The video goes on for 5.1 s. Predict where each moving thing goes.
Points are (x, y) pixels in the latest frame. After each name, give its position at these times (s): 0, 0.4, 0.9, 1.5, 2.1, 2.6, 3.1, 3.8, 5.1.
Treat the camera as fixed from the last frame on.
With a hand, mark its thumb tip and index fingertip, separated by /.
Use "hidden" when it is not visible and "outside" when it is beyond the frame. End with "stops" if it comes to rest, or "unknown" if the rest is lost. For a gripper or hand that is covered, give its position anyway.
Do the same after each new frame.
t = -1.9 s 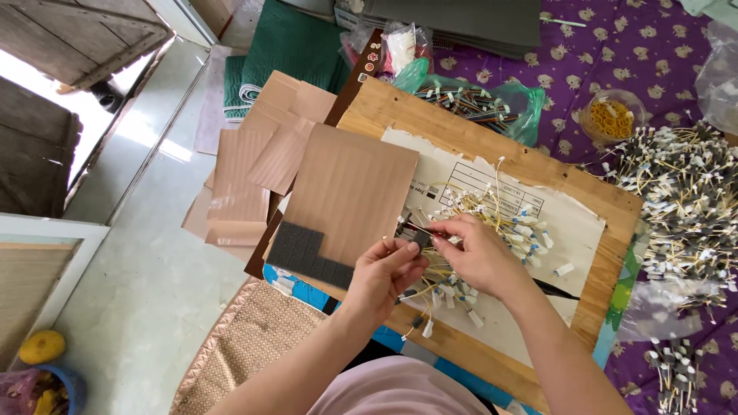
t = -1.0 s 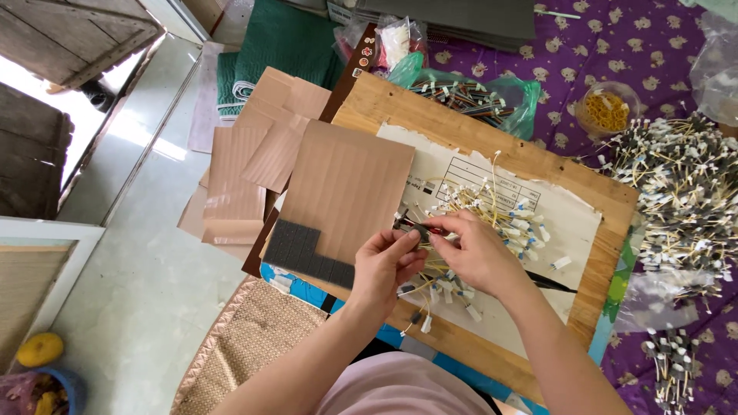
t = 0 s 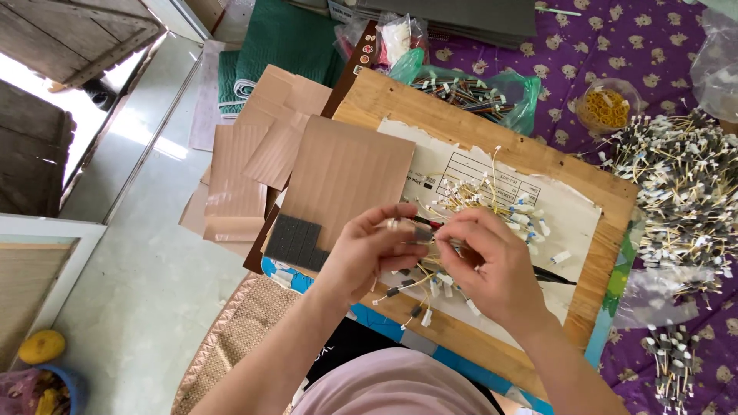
yellow wire with white connectors: (424, 234) (426, 242) (417, 254) hidden hidden hidden hidden hidden hidden
yellow wire with white connectors: hidden hidden (497, 177) (583, 198) (540, 185) (421, 216) (428, 226) (437, 228) (427, 251)
yellow wire with white connectors: hidden hidden hidden (608, 137) (544, 160) stops
small dark foam square: (422, 234) (423, 242) (417, 255) hidden hidden hidden hidden hidden hidden
small dark foam square: hidden hidden hidden hidden hidden (329, 236) (413, 234) (428, 228) (424, 250)
left hand: (411, 227)/(413, 206) (416, 251)/(415, 201) (416, 262)/(426, 243) (314, 243)/(325, 225) (311, 256)/(312, 239) (335, 243)/(320, 238) (413, 239)/(407, 239) (414, 228)/(414, 248) (431, 269)/(429, 209)
right hand: (437, 243)/(435, 243) (437, 252)/(439, 255) (491, 192)/(499, 201) (556, 182)/(553, 171) (524, 176)/(515, 154) (437, 222)/(427, 220) (441, 239)/(426, 222) (449, 229)/(436, 225) (440, 256)/(435, 254)

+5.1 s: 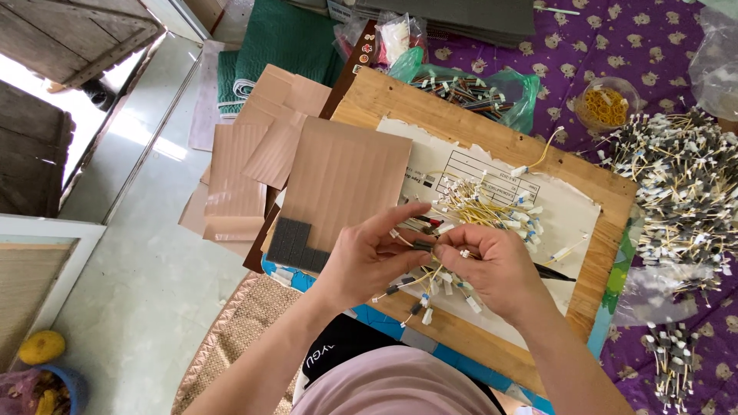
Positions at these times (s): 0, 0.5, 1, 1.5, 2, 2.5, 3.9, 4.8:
yellow wire with white connectors: hidden (487, 214) (416, 216) (422, 217) (423, 219) (427, 219) (428, 235) (401, 246)
small dark foam square: hidden hidden hidden hidden (340, 219) (417, 226) (426, 231) hidden
left hand: (430, 263)/(428, 204) (427, 252)/(422, 238) (403, 209)/(403, 202) (302, 249)/(308, 229) (339, 237)/(333, 227) (413, 233)/(405, 237) (396, 209)/(415, 201) (384, 260)/(392, 240)
right hand: (439, 252)/(434, 249) (484, 216)/(471, 203) (417, 226)/(411, 203) (426, 229)/(421, 211) (431, 233)/(424, 220) (432, 232)/(423, 221) (442, 239)/(438, 244) (537, 148)/(542, 167)

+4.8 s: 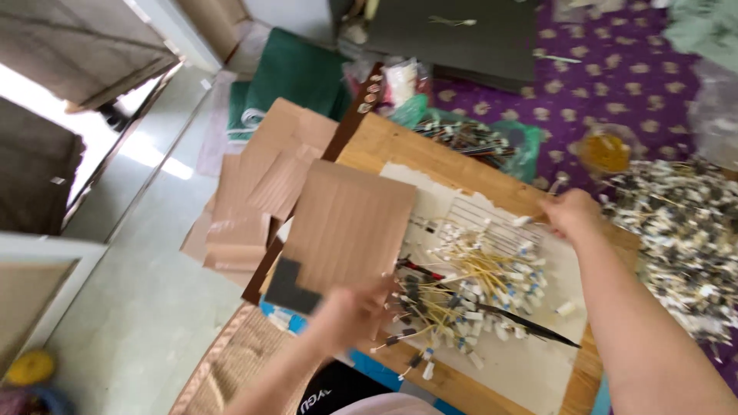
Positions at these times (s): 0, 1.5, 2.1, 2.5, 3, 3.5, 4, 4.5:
yellow wire with white connectors: (547, 203) (421, 278) (426, 280) (426, 280) (424, 281) (414, 311) (416, 314) (422, 323)
small dark foam square: hidden (401, 290) (419, 277) (422, 282) (417, 280) (416, 292) (417, 294) (422, 311)
left hand: (383, 312)/(392, 291) (396, 303)/(388, 284) (416, 285)/(409, 286) (420, 290)/(413, 292) (421, 274)/(412, 281) (392, 271)/(419, 292) (391, 271)/(408, 253) (430, 332)/(425, 269)
right hand: (538, 198)/(544, 217) (428, 287)/(421, 272) (431, 289)/(419, 271) (433, 289)/(418, 270) (434, 292)/(422, 272) (431, 309)/(429, 307) (432, 310)/(425, 311) (432, 315)/(430, 317)

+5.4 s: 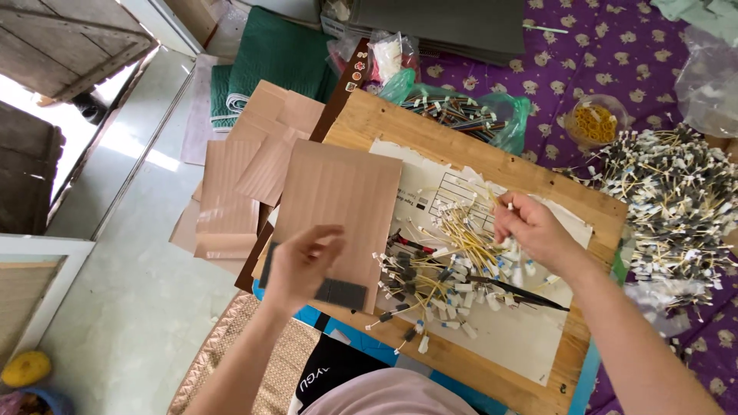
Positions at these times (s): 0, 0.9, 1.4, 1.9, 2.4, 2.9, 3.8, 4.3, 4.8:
bunch of yellow wires: (507, 225) (458, 238) (430, 243) (438, 239) (438, 249) (447, 258) (452, 260) (456, 273) (461, 280)
small dark foam square: hidden hidden hidden (264, 267) (270, 245) (393, 263) (409, 252) (414, 254) (414, 262)
left hand: (342, 243)/(345, 229) (266, 273)/(275, 250) (268, 278)/(274, 257) (269, 278)/(259, 265) (278, 270)/(265, 253) (385, 267)/(382, 258) (409, 247)/(394, 254) (387, 231)/(417, 247) (401, 259)/(413, 247)
right hand: (498, 213)/(491, 212) (430, 246)/(432, 239) (420, 258)/(420, 250) (424, 253)/(423, 243) (424, 255)/(427, 250) (431, 263)/(430, 260) (426, 259)/(430, 263) (427, 275)/(430, 265) (433, 278)/(438, 269)

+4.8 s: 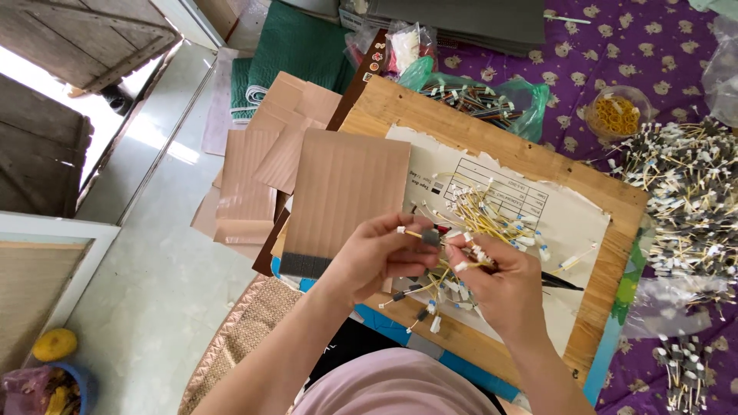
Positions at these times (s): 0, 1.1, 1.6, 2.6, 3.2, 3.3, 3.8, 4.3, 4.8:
bunch of yellow wires: (476, 255) (546, 288) (470, 216) (459, 218) (464, 221) (465, 222) (465, 221) (466, 222) (477, 238)
small dark foam square: hidden hidden hidden hidden (426, 239) (431, 231) (428, 226) (433, 229) (431, 221)
left hand: (418, 234)/(430, 223) (440, 251)/(438, 252) (382, 246)/(385, 244) (361, 317)/(353, 303) (422, 243)/(415, 239) (429, 239)/(422, 240) (428, 232)/(418, 235) (430, 223)/(418, 231) (397, 200)/(435, 228)
right hand: (448, 252)/(454, 243) (523, 283)/(507, 285) (443, 224)/(439, 225) (436, 231)/(435, 225) (436, 233)/(435, 225) (436, 238)/(433, 225) (440, 236)/(435, 223) (443, 237)/(437, 225) (443, 238)/(449, 238)

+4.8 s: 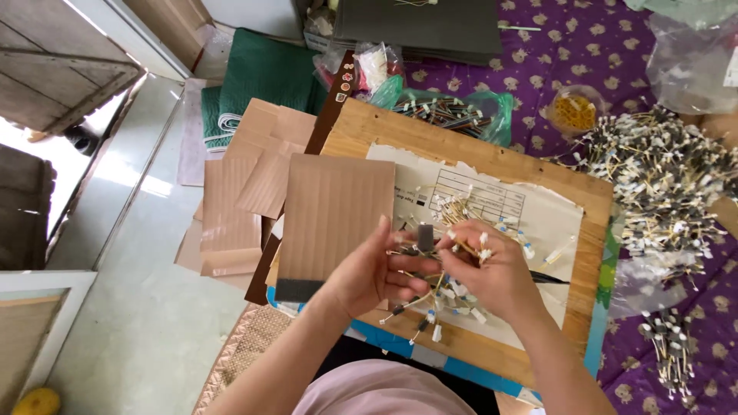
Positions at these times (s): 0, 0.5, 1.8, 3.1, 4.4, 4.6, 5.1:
bunch of yellow wires: (470, 249) (478, 278) (449, 252) (447, 241) (458, 235) (463, 232) (468, 242)
small dark foam square: (426, 237) (428, 264) hidden hidden hidden hidden hidden
small dark foam square: hidden hidden hidden (347, 301) (423, 238) (431, 225) (424, 249)
left hand: (391, 222)/(430, 243) (421, 263)/(424, 238) (428, 243)/(426, 236) (375, 339)/(356, 315) (406, 235)/(432, 256) (399, 208)/(432, 230) (429, 261)/(428, 232)
right hand: (439, 253)/(444, 252) (445, 277)/(447, 277) (430, 253)/(433, 273) (424, 243)/(430, 245) (436, 237)/(439, 236) (440, 243)/(444, 240) (442, 255)/(443, 248)

